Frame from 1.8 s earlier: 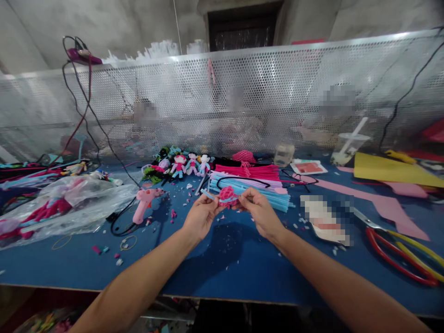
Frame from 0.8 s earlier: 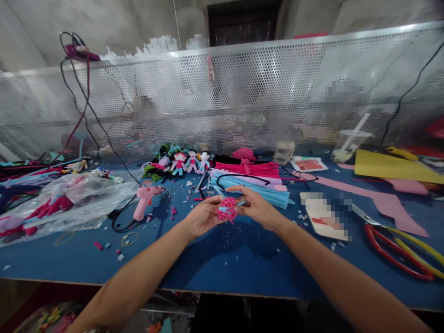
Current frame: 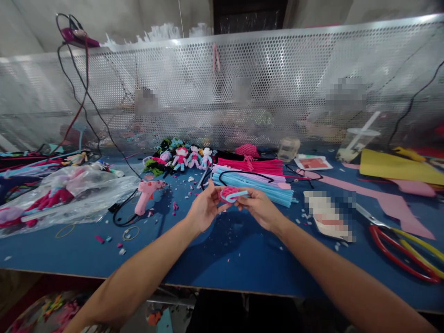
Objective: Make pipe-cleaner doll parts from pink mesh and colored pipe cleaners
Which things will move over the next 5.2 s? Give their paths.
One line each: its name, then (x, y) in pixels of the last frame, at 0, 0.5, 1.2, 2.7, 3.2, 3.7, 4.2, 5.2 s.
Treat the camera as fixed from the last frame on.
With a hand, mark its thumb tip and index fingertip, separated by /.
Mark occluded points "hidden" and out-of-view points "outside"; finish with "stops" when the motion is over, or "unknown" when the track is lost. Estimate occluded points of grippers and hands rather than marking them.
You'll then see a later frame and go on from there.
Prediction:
pink mesh piece: (230, 194) (228, 189) (226, 191) (225, 190) (237, 203) (238, 201) (241, 202) (242, 196)
light blue pipe cleaner: (236, 195) (230, 188) (229, 199) (238, 196) (244, 194) (246, 192) (241, 194) (243, 190)
left hand: (218, 184)/(226, 190) (228, 194)/(224, 191) (227, 195)/(230, 183) (225, 188)/(225, 182) (236, 202)/(237, 197) (240, 208)/(237, 196) (233, 207)/(239, 192) (235, 204)/(238, 198)
right hand: (236, 198)/(232, 193) (235, 196)/(234, 198) (234, 200)/(232, 192) (232, 205)/(231, 204) (238, 196)/(238, 200) (240, 193)/(240, 195) (243, 189)/(244, 192) (247, 186)/(249, 190)

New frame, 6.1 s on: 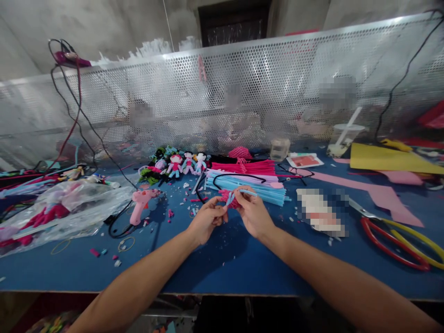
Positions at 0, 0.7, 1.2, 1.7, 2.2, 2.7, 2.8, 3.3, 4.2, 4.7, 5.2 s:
pink mesh piece: (230, 199) (230, 205) (223, 209) (233, 212) (223, 196) (225, 196) (224, 196) (224, 202) stops
light blue pipe cleaner: (231, 197) (231, 201) (229, 202) (231, 195) (221, 203) (218, 201) (221, 202) (220, 203) (217, 203) (218, 201) (220, 200)
left hand: (230, 207)/(226, 203) (228, 210)/(225, 204) (223, 213)/(225, 210) (235, 213)/(232, 210) (220, 198)/(220, 196) (224, 201)/(226, 195) (224, 200)/(225, 193) (220, 200)/(218, 198) (217, 199)/(216, 197) (214, 197)/(214, 196) (219, 200)/(215, 202)
right hand: (235, 191)/(238, 193) (231, 194)/(235, 196) (226, 203)/(228, 202) (227, 203)/(230, 195) (225, 198)/(220, 194) (229, 195)/(224, 199) (228, 196)/(223, 198) (228, 196)/(227, 204) (226, 208)/(222, 205) (229, 202)/(228, 204) (228, 199)/(228, 195)

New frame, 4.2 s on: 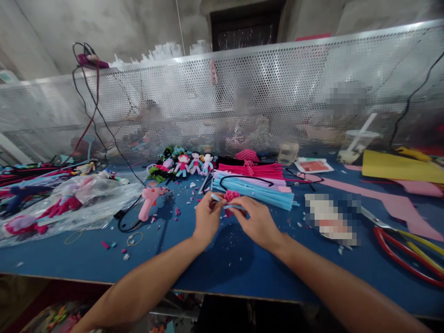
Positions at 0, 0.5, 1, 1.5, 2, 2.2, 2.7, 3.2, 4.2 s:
left hand: (226, 200)/(224, 198) (223, 197)/(222, 196) (227, 200)/(223, 202) (226, 198)/(222, 198) (225, 197)/(226, 197) (230, 200)/(230, 196) (232, 201)/(232, 198) (231, 202)/(234, 196) (228, 197)/(230, 200)
right hand: (234, 209)/(230, 206) (238, 202)/(236, 204) (237, 200)/(236, 195) (236, 201)/(236, 199) (234, 202)/(234, 203) (236, 200)/(236, 201) (238, 200)/(235, 196) (239, 198)/(237, 199) (238, 201)/(236, 203)

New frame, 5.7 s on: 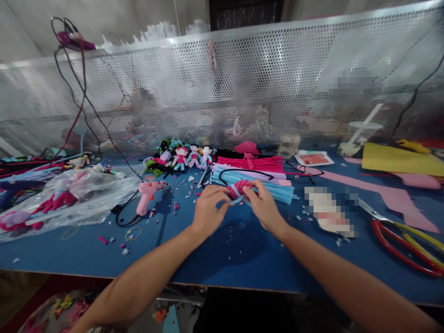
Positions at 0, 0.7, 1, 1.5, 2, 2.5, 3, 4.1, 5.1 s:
pink mesh piece: (240, 189) (239, 184) (234, 196) (230, 195) (232, 188) (231, 197) (224, 186) (228, 192) (237, 195)
light blue pipe cleaner: (236, 194) (221, 187) hidden hidden hidden hidden hidden hidden (217, 195)
left hand: (232, 202)/(232, 205) (226, 194)/(226, 187) (229, 191)/(231, 186) (228, 191)/(228, 181) (227, 191)/(227, 184) (220, 185)/(222, 189) (210, 182)/(213, 184) (229, 194)/(231, 188) (68, 259)/(72, 266)
right hand: (245, 185)/(245, 186) (249, 179)/(248, 181) (241, 186)/(237, 181) (235, 196)/(229, 192) (242, 187)/(241, 186) (232, 194)/(230, 189) (245, 158)/(244, 154) (235, 200)/(224, 194) (247, 198)/(237, 191)

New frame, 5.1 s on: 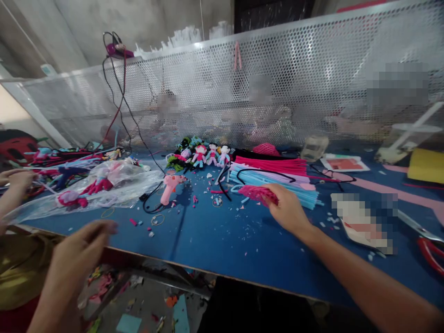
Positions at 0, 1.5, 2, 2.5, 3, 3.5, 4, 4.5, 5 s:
pink mesh piece: (257, 194) (270, 182) (283, 181) (279, 184) (284, 194) stops
lavender pipe cleaner bent into a square: hidden hidden (254, 202) (248, 198) (251, 195) (255, 197) (253, 185) (254, 186) (250, 185)
right hand: (267, 198)/(257, 190) (269, 185)/(269, 184) (276, 182)/(279, 181) (277, 187)/(280, 171) (254, 200)/(252, 196) (261, 190)/(257, 190) (256, 194)/(254, 197) (258, 193)/(254, 196) (254, 197)/(250, 198)

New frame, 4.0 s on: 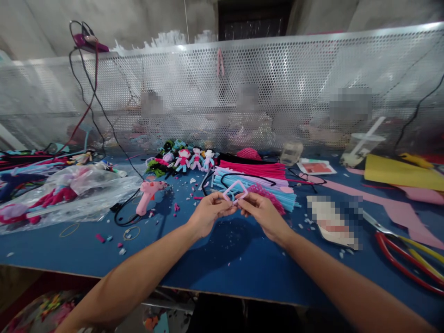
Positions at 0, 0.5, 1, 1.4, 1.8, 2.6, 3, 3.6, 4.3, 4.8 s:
lavender pipe cleaner bent into a square: (235, 191) (237, 192) (232, 191) (230, 191) (232, 194) (231, 194) (230, 194) (233, 197) (224, 206) (225, 215)
left hand: (235, 203)/(230, 201) (236, 206)/(230, 203) (236, 206)/(230, 202) (236, 207)/(231, 204) (238, 210)/(233, 202) (235, 206)/(230, 205) (236, 209)/(232, 204) (231, 231)/(228, 232) (228, 213)/(226, 203) (218, 221)/(220, 212)
right hand: (239, 200)/(237, 203) (240, 200)/(237, 203) (237, 204)/(233, 204) (236, 204)/(233, 206) (237, 205)/(236, 208) (239, 203)/(238, 206) (239, 204)/(238, 206) (241, 207)/(241, 210) (232, 218)/(232, 220) (231, 218)/(234, 226)

